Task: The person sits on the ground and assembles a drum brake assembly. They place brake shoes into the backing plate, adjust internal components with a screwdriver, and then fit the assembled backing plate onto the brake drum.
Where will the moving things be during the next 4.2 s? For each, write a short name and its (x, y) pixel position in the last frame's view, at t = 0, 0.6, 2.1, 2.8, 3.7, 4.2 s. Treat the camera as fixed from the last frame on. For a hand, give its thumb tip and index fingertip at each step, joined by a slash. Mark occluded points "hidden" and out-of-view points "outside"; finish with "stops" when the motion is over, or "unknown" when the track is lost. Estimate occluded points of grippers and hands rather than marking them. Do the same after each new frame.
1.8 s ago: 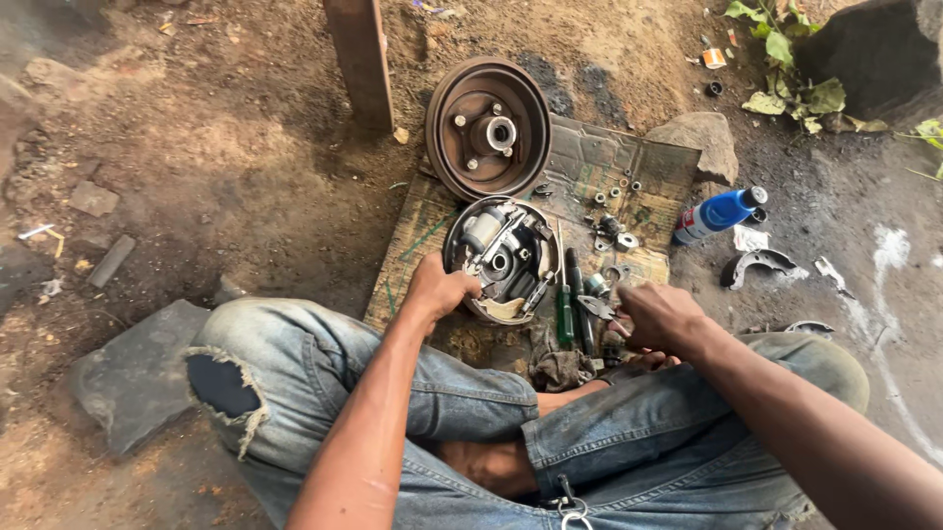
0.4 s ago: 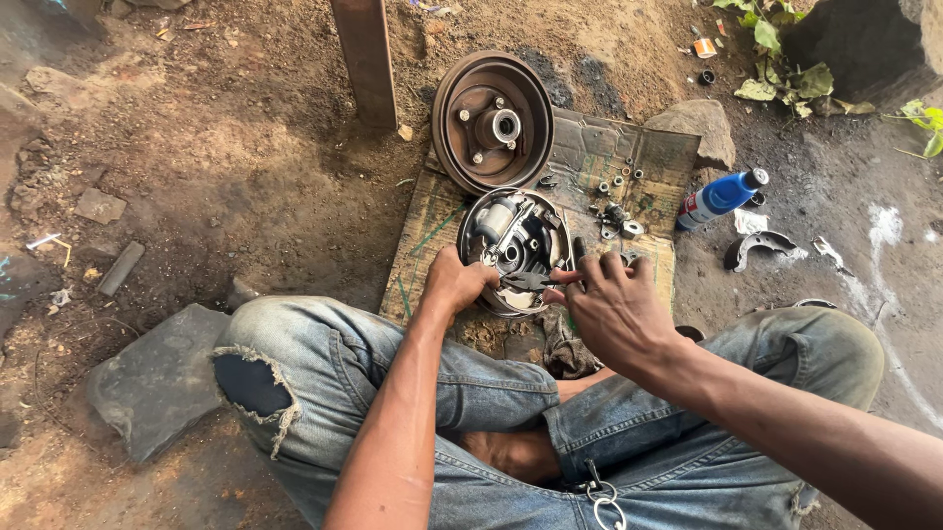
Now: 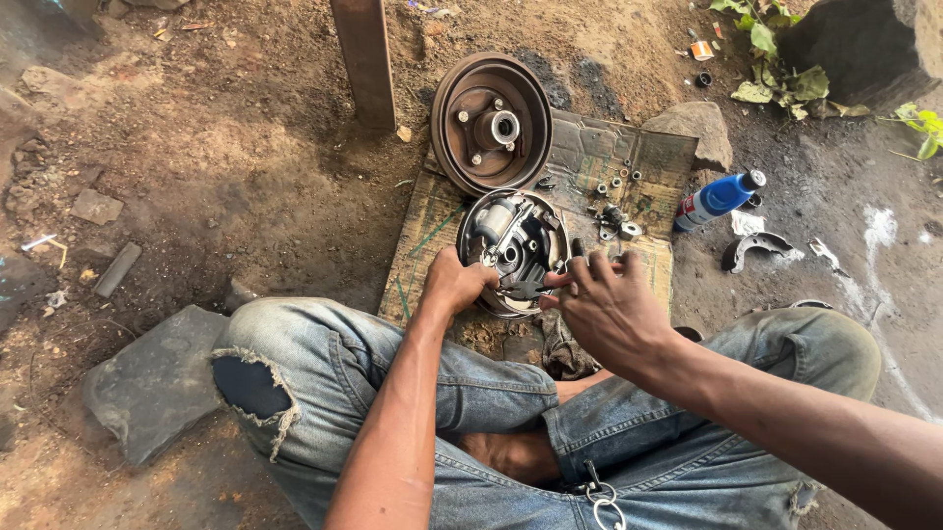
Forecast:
red-handled pliers: (541, 287) (531, 283) (586, 254) (569, 339) (580, 302) (636, 188)
right hand: (560, 306)/(561, 289) (550, 306)/(564, 288) (574, 275)/(577, 315) (568, 350)/(556, 359) (579, 332)/(574, 348) (605, 238)/(606, 240)

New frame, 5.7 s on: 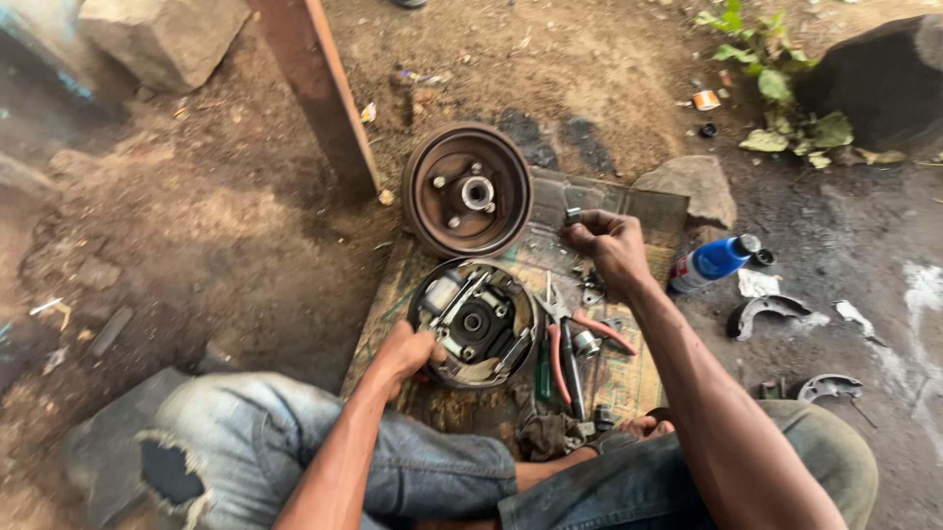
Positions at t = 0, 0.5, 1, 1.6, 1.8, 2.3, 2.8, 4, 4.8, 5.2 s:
brake backing plate with shoes: (473, 322) (470, 324) (474, 323) (464, 334) (452, 334) (441, 344) (437, 334) stops
green-handled screwdriver: (542, 361) (542, 361) (542, 361) (542, 361) (542, 361) (542, 361) (542, 361) (543, 326) (513, 335) (507, 349)
left hand: (437, 348)/(439, 352) (433, 348)/(439, 340) (442, 357)/(440, 310) (422, 311)/(412, 290) (402, 289)/(412, 288) (415, 300)/(399, 291) (414, 306)/(395, 288) (389, 278)/(371, 302) (406, 288)/(387, 310) (416, 284)/(378, 295)
right hand: (572, 228)/(566, 228) (566, 302)/(567, 286) (526, 265)/(529, 267) (509, 289)/(518, 298) (506, 293)/(505, 301) (504, 315)/(515, 314) (541, 357)/(566, 348) (561, 318)/(543, 334) (521, 343)/(521, 336) (516, 354)/(517, 334)

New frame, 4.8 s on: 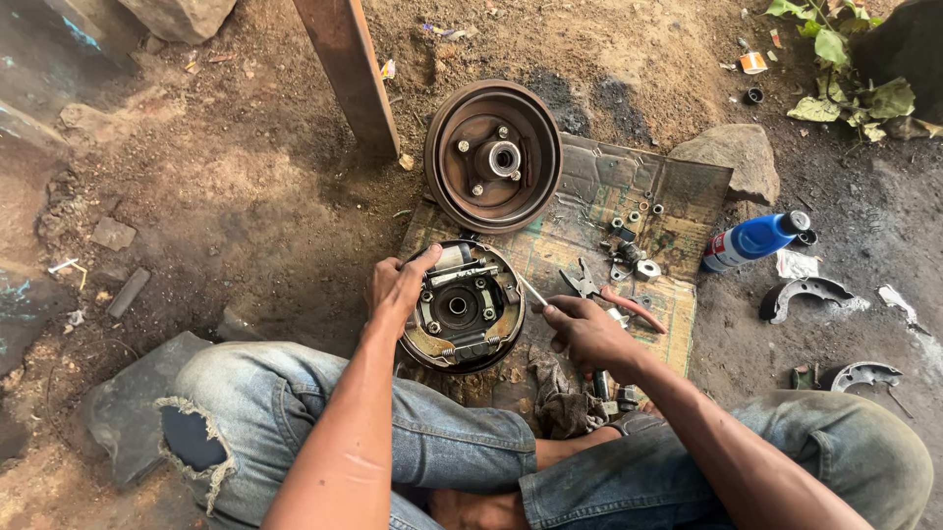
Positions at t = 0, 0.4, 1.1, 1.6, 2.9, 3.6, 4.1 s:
green-handled screwdriver: (548, 306) (544, 320) (550, 328) (537, 349) stops
dirty grey rag: (564, 397) (564, 397) (564, 397) (564, 397) (564, 397) (497, 350) (501, 346)
left hand: (434, 254)/(412, 276) (445, 250)/(404, 260) (397, 228)/(404, 278) (410, 228)/(417, 274) (454, 252)/(437, 261) (414, 245)/(404, 273) (413, 244)/(409, 274)
right hand: (551, 315)/(550, 309) (546, 327)/(546, 306) (549, 326)/(546, 331) (569, 322)/(574, 316) (538, 300)/(553, 287) (492, 383)/(474, 356) (507, 361)/(487, 337)

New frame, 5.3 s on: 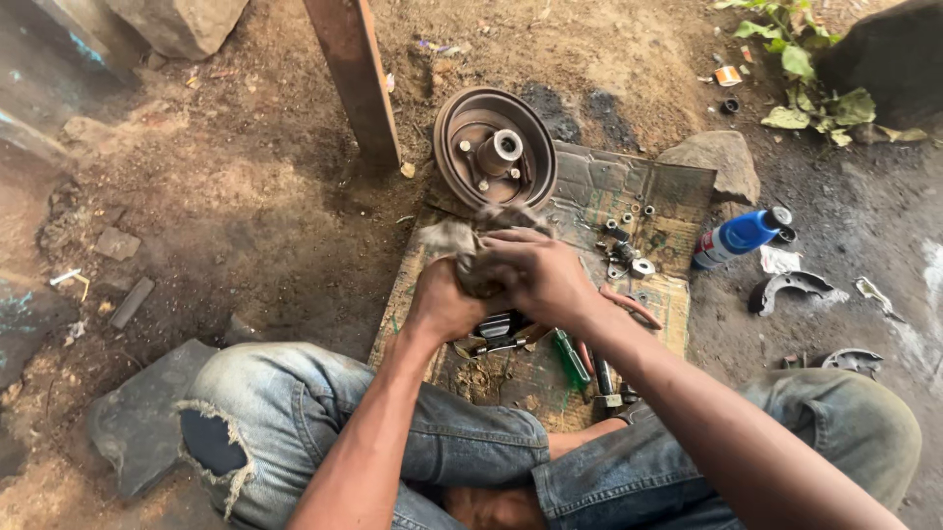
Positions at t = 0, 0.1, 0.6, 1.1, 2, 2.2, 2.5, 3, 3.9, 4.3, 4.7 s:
brake backing plate with shoes: (498, 312) (511, 298) (485, 305) (469, 312) (477, 317) (451, 310) (446, 242) (494, 197) (481, 189) stops
rusty brake drum: (495, 152) (495, 152) (495, 152) (501, 156) (491, 159) (511, 176) (633, 228) (570, 337) (486, 294) (482, 293) (469, 293)
dirty grey rag: (483, 247) (531, 240) (649, 342) (649, 342) (649, 342) (649, 342) (649, 342) (649, 342) (637, 333) (633, 305) (568, 310)
left hand: (524, 301)/(496, 274) (517, 301)/(492, 277) (484, 287)/(467, 276) (458, 294)/(432, 287) (468, 314)/(443, 279) (447, 300)/(417, 273) (439, 226)/(416, 218) (473, 208)/(446, 217) (462, 243)/(435, 252) (465, 236)/(439, 245) (454, 231)/(433, 246)
right hand: (513, 265)/(487, 254) (546, 256)/(530, 246) (593, 269)/(590, 243) (552, 167)/(564, 178) (537, 187)/(532, 184) (562, 182)/(559, 177) (681, 242)/(685, 241) (613, 328)/(630, 311) (627, 352)/(638, 344) (653, 267)/(637, 249) (599, 274)/(583, 267)

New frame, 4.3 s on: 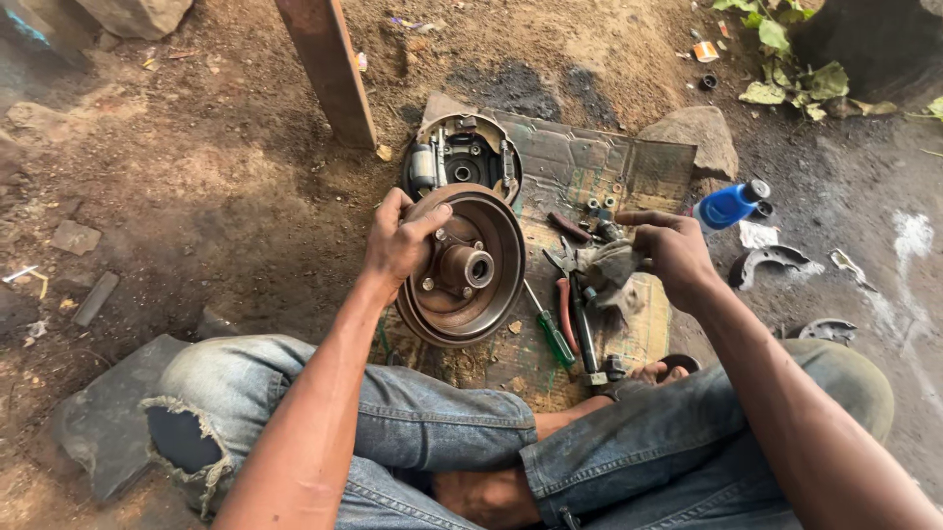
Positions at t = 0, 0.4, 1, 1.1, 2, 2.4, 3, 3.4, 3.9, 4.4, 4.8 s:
rusty brake drum: (461, 265) (450, 265) (447, 264) (446, 266) (449, 266) (451, 267) (446, 268) (447, 267) (444, 272) (446, 278) (452, 276)
dirty grey rag: (613, 271) (548, 277) (462, 215) (475, 225) (497, 269) (438, 313) (425, 244) (480, 299) (507, 265) (465, 247) (427, 325)
left hand: (443, 210)/(417, 220) (431, 205)/(412, 221) (448, 224)/(421, 224) (445, 222)/(418, 226) (442, 212)/(416, 228) (435, 204)/(416, 224) (406, 190)/(423, 221) (413, 187)/(426, 220) (414, 194)/(420, 224) (421, 199)/(412, 231) (425, 204)/(415, 232)
right hand: (633, 236)/(617, 218) (580, 245)/(564, 239) (518, 247)/(493, 231) (513, 263)/(500, 243) (508, 275)/(513, 265) (456, 313)/(463, 308) (429, 257)/(432, 238) (488, 308)/(486, 305) (536, 282)/(512, 266) (495, 237)/(517, 231) (484, 333)/(448, 310)

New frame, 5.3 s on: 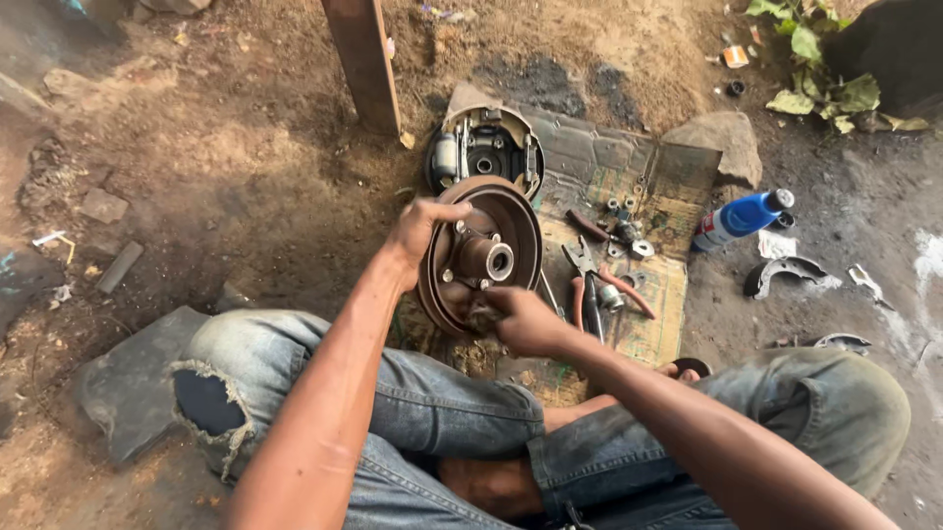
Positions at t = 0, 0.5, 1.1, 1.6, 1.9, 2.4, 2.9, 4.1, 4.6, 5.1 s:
rusty brake drum: (480, 256) (496, 267) (549, 264) (535, 253) (535, 250) (488, 262) (469, 251) (484, 244) stops
green-handled screwdriver: (556, 305) (556, 305) (556, 305) (556, 305) (556, 305) (562, 309) (571, 300) (544, 287) (527, 305) (544, 278)
dirty grey rag: (480, 312) (690, 288) stops
left hand: (466, 215)/(475, 210) (464, 255)/(470, 236) (515, 303)/(545, 247) (486, 299)/(514, 237) (488, 283)/(509, 230) (451, 236)/(462, 203) (459, 233)/(450, 188) (486, 220)/(482, 186) (484, 240)/(491, 202) (473, 241)/(483, 199)
right hand: (511, 319)/(493, 299) (564, 279)/(568, 221) (599, 253)/(611, 231) (591, 248)/(595, 206) (600, 260)/(579, 215) (566, 334)/(574, 304) (569, 325)/(572, 296) (549, 304)/(533, 279) (560, 304)/(525, 284) (561, 317)/(527, 283)

